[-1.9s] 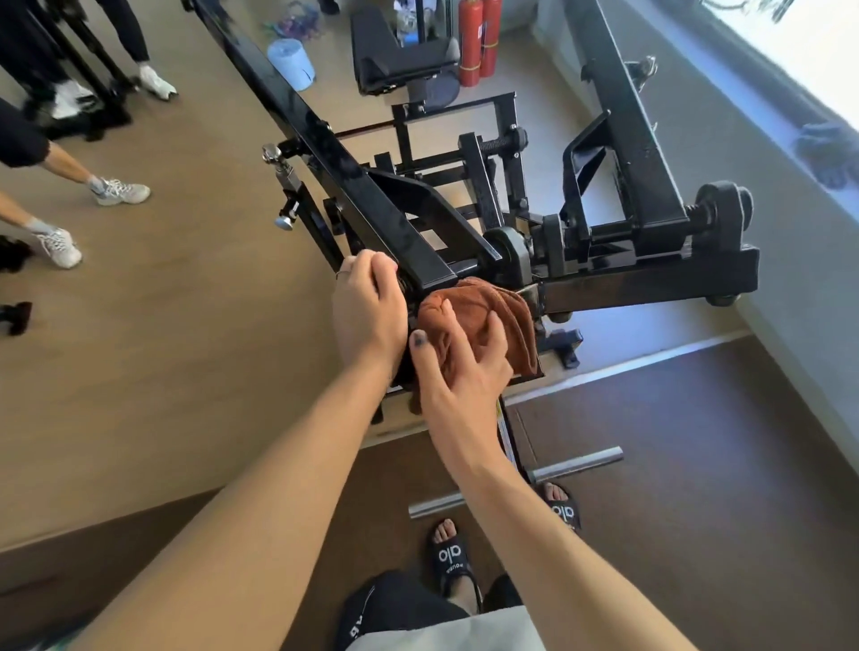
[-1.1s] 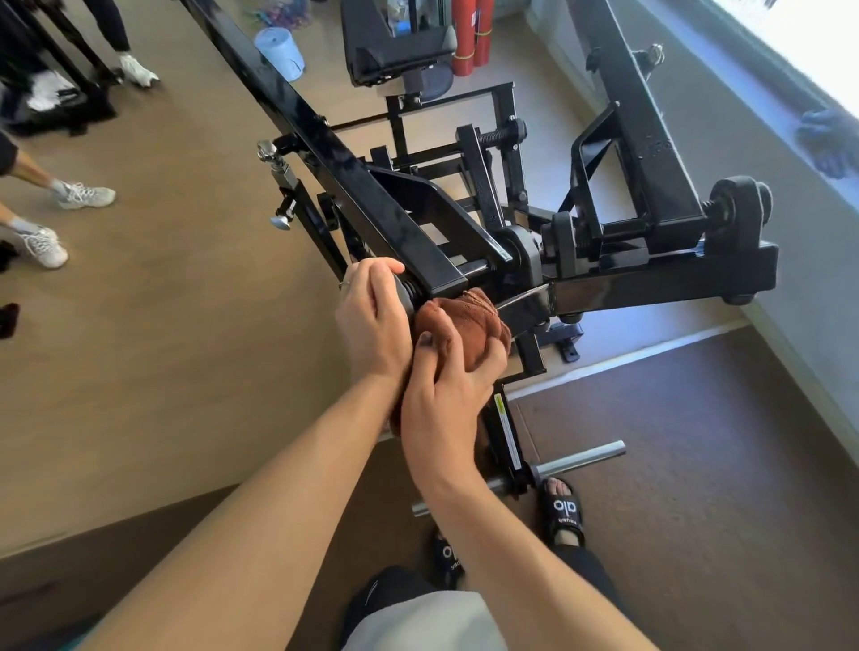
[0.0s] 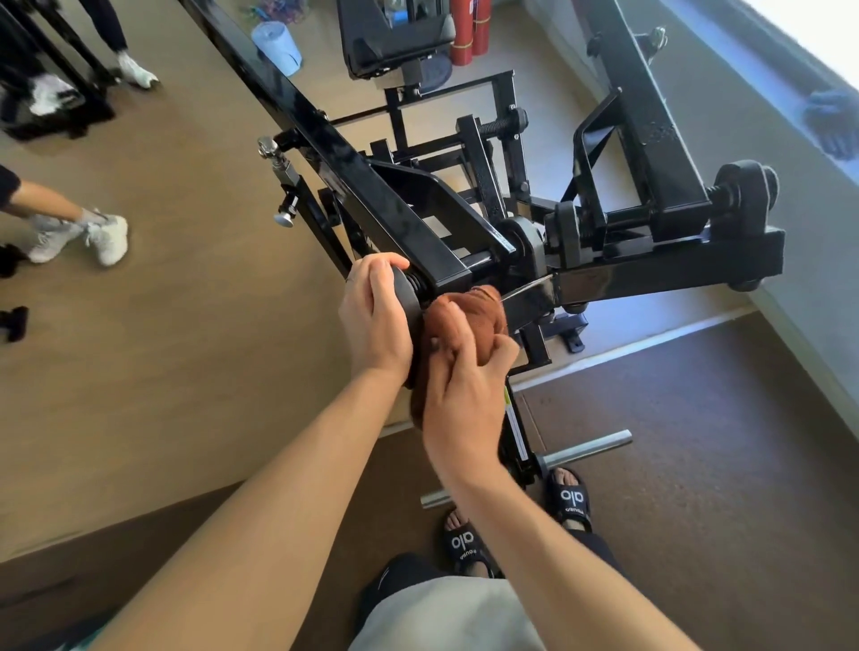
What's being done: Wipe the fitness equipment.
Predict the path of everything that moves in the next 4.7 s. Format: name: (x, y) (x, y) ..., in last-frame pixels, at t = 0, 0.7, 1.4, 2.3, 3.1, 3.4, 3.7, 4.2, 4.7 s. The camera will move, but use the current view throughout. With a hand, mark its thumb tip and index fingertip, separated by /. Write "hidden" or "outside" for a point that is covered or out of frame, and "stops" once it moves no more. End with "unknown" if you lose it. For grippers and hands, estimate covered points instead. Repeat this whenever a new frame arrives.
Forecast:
brown cleaning cloth: (463, 329) (515, 306) (572, 279) (626, 256) (703, 257) (634, 274) (679, 265) (777, 266) (771, 255)
left hand: (376, 268)/(407, 271) (377, 262)/(405, 263) (547, 253)/(533, 235) (529, 272)/(521, 236) (564, 247)/(541, 228) (574, 246)/(551, 207) (579, 247)/(550, 210) (575, 250)/(547, 212) (711, 178)/(680, 162)
right hand: (441, 338)/(454, 298) (496, 308)/(507, 274) (552, 321)/(573, 263) (596, 295)/(616, 245) (676, 300)/(702, 248) (626, 326)/(638, 269) (649, 309)/(664, 254) (738, 286)/(760, 240) (796, 223)/(755, 227)

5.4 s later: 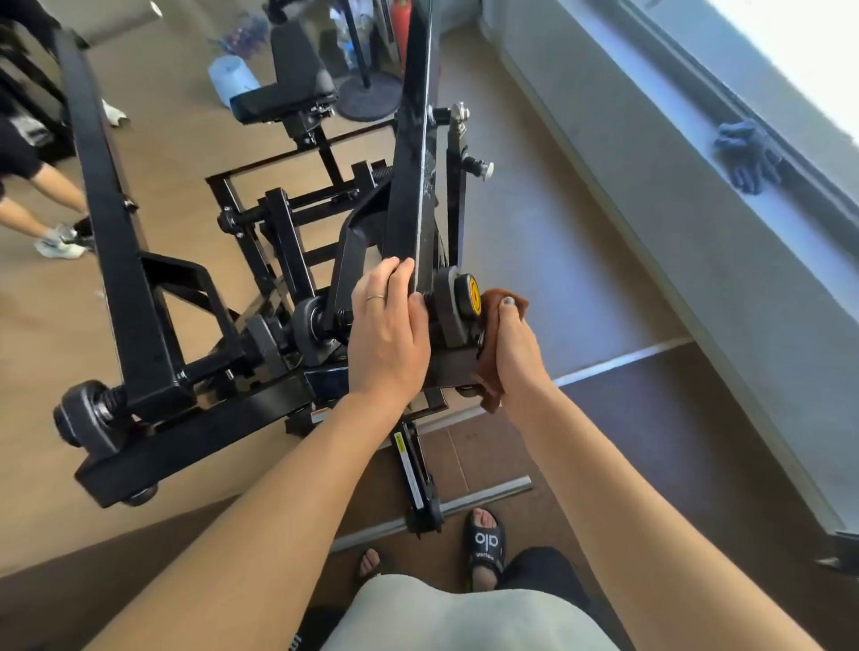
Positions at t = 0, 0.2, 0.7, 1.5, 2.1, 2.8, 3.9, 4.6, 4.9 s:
brown cleaning cloth: (497, 336) (481, 353) (477, 354) (449, 274) (384, 235) (398, 227) (400, 211) (411, 122) (401, 169)
left hand: (410, 293)/(404, 264) (410, 293)/(403, 265) (411, 293)/(406, 265) (401, 289)/(408, 263) (380, 282)/(388, 270) (367, 271)/(373, 280) (371, 263)/(387, 283) (363, 206)/(366, 245) (379, 225)/(375, 237)
right hand: (506, 301)/(489, 317) (499, 327)/(492, 322) (501, 321)/(485, 323) (443, 237)/(424, 244) (394, 239)/(382, 254) (407, 238)/(388, 254) (433, 232)/(394, 222) (419, 158)/(394, 127) (424, 205)/(397, 178)

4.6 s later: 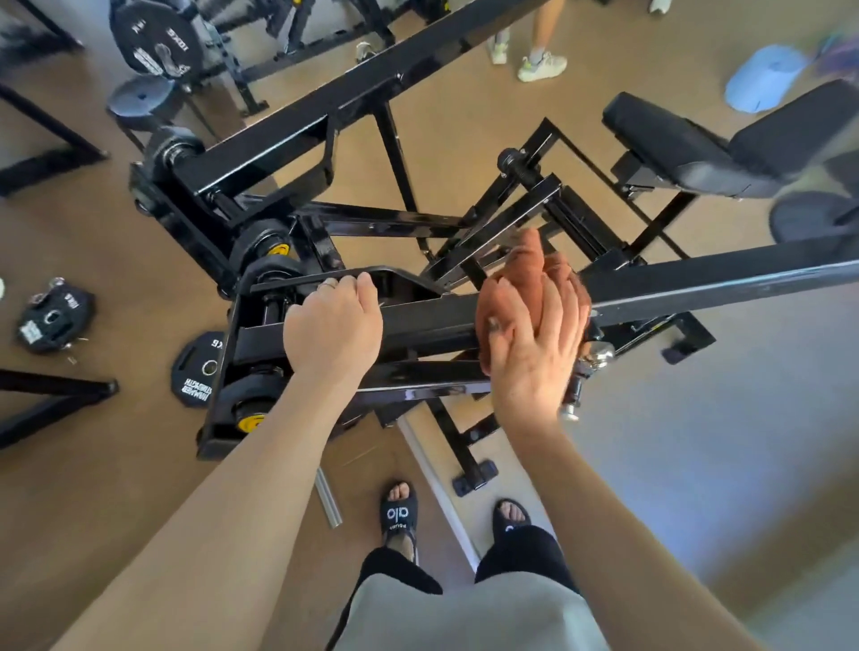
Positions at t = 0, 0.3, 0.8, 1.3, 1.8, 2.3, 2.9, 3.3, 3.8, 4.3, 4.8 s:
brown cleaning cloth: (529, 293) (440, 302) (470, 325) (454, 297) (410, 291) (371, 281) (365, 280) (360, 279) (351, 282) (342, 280) (418, 272)
left hand: (359, 277)/(351, 295) (370, 300)/(362, 301) (384, 268)/(383, 287) (379, 268)/(377, 288) (368, 281)/(367, 298) (249, 267)/(271, 289) (260, 263)/(283, 288) (260, 267)/(284, 290) (264, 267)/(285, 289) (263, 265)/(284, 289) (283, 258)/(291, 283)
right hand: (487, 318)/(510, 276) (407, 341)/(419, 301) (425, 316)/(468, 291) (418, 308)/(423, 294) (381, 268)/(392, 260) (347, 270)/(335, 254) (365, 291)/(342, 256) (360, 294)/(343, 262) (365, 302)/(338, 271) (346, 299)/(341, 268) (400, 283)/(416, 283)

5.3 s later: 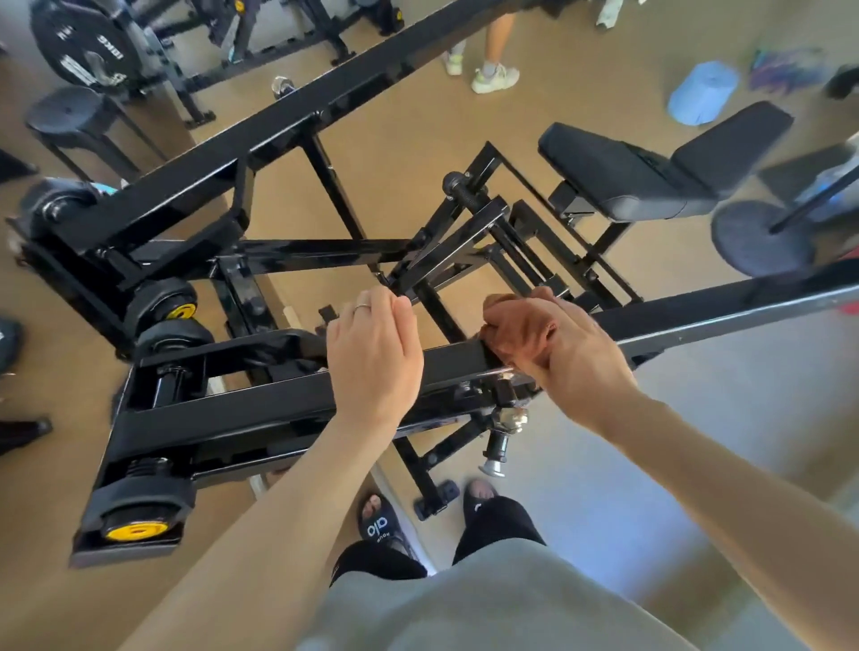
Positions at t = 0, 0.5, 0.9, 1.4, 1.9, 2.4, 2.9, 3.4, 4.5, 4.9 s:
brown cleaning cloth: (523, 329) (666, 310) (664, 314) (603, 346) (598, 342) (614, 327) (772, 293) outside outside outside
left hand: (397, 298)/(393, 312) (443, 285)/(431, 312) (490, 284)/(484, 300) (493, 273)/(496, 308) (506, 280)/(503, 319) (537, 301)/(518, 316) (718, 274)/(691, 282) (727, 259)/(689, 291) (711, 265)/(678, 284) (827, 220)/(796, 243)
right hand: (506, 350)/(513, 307) (630, 328)/(641, 288) (632, 330)/(642, 289) (565, 372)/(595, 326) (573, 330)/(634, 338) (583, 314)/(629, 310) (742, 276)/(766, 282) (846, 258)/outside outside (858, 261)/(846, 244)

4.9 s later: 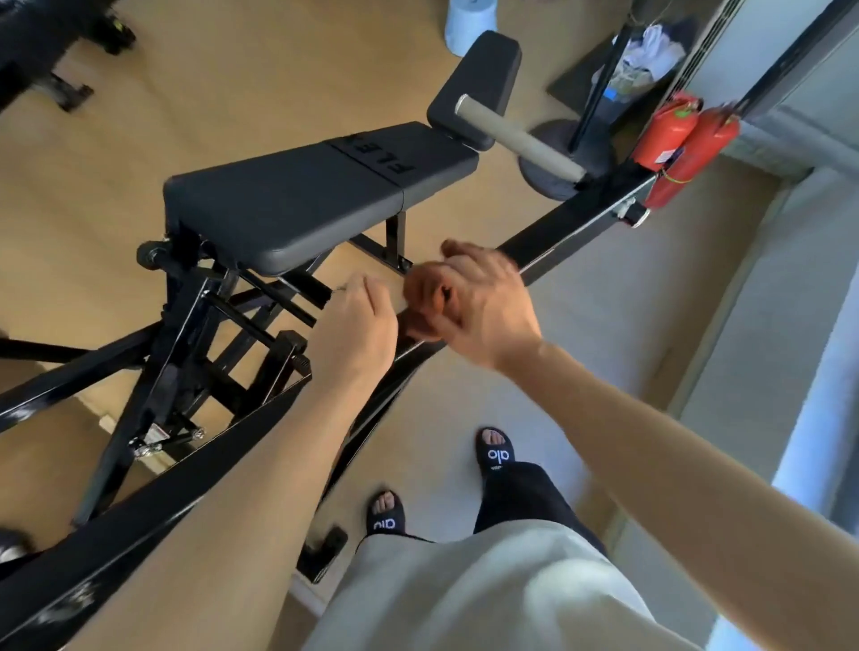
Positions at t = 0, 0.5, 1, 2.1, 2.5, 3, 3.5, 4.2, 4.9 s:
brown cleaning cloth: (440, 290) (497, 252) (504, 249) (506, 246) (453, 248) (472, 238) (459, 266) (302, 357) (372, 305)
left hand: (370, 272)/(375, 293) (459, 251)/(444, 265) (454, 254)/(450, 273) (449, 252)/(440, 270) (433, 251)/(432, 281) (436, 243)/(433, 275) (407, 247)/(413, 272) (225, 369)/(250, 408) (221, 362)/(259, 412)
right hand: (424, 305)/(430, 273) (475, 271)/(466, 244) (475, 283)/(475, 244) (477, 272)/(479, 240) (445, 256)/(464, 259) (469, 244)/(493, 245) (444, 280)/(454, 267) (282, 373)/(320, 365) (363, 308)/(402, 316)

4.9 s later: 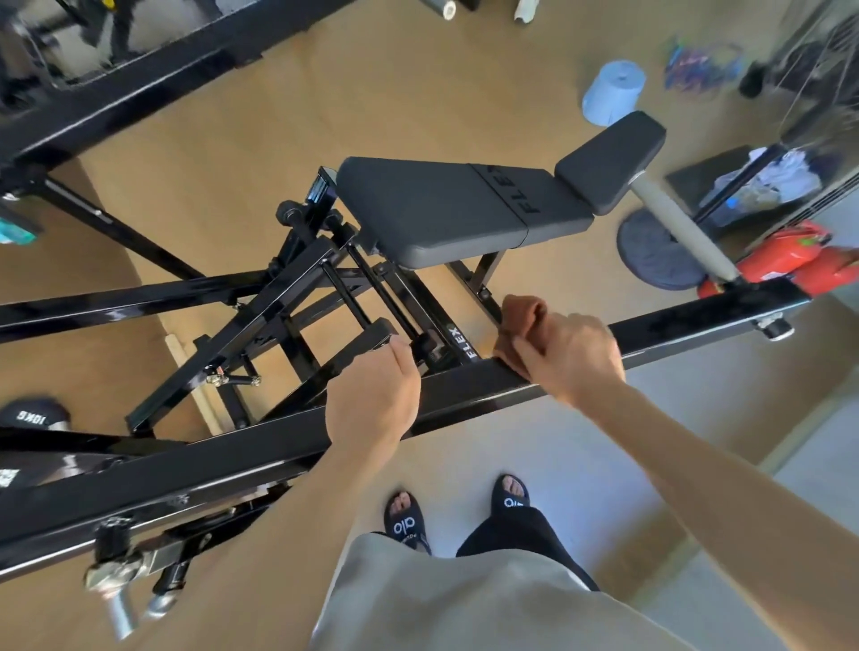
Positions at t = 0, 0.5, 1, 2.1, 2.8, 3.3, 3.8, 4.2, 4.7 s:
brown cleaning cloth: (523, 329) (503, 343) (468, 355) (322, 384) (299, 412) (227, 433) (222, 452) (264, 435) (30, 533)
left hand: (391, 333)/(404, 388) (392, 336)/(393, 380) (383, 335)/(391, 390) (232, 390)/(232, 411) (207, 381)/(222, 415) (165, 407)/(178, 448) (107, 464)/(102, 455) (88, 504)/(72, 457) outside
right hand: (516, 329)/(546, 347) (497, 343)/(522, 350) (463, 359)/(485, 366) (308, 389)/(349, 409) (290, 426)/(313, 406) (215, 454)/(239, 420) (206, 488)/(212, 434) (262, 461)/(266, 414) (7, 571)/(17, 524)

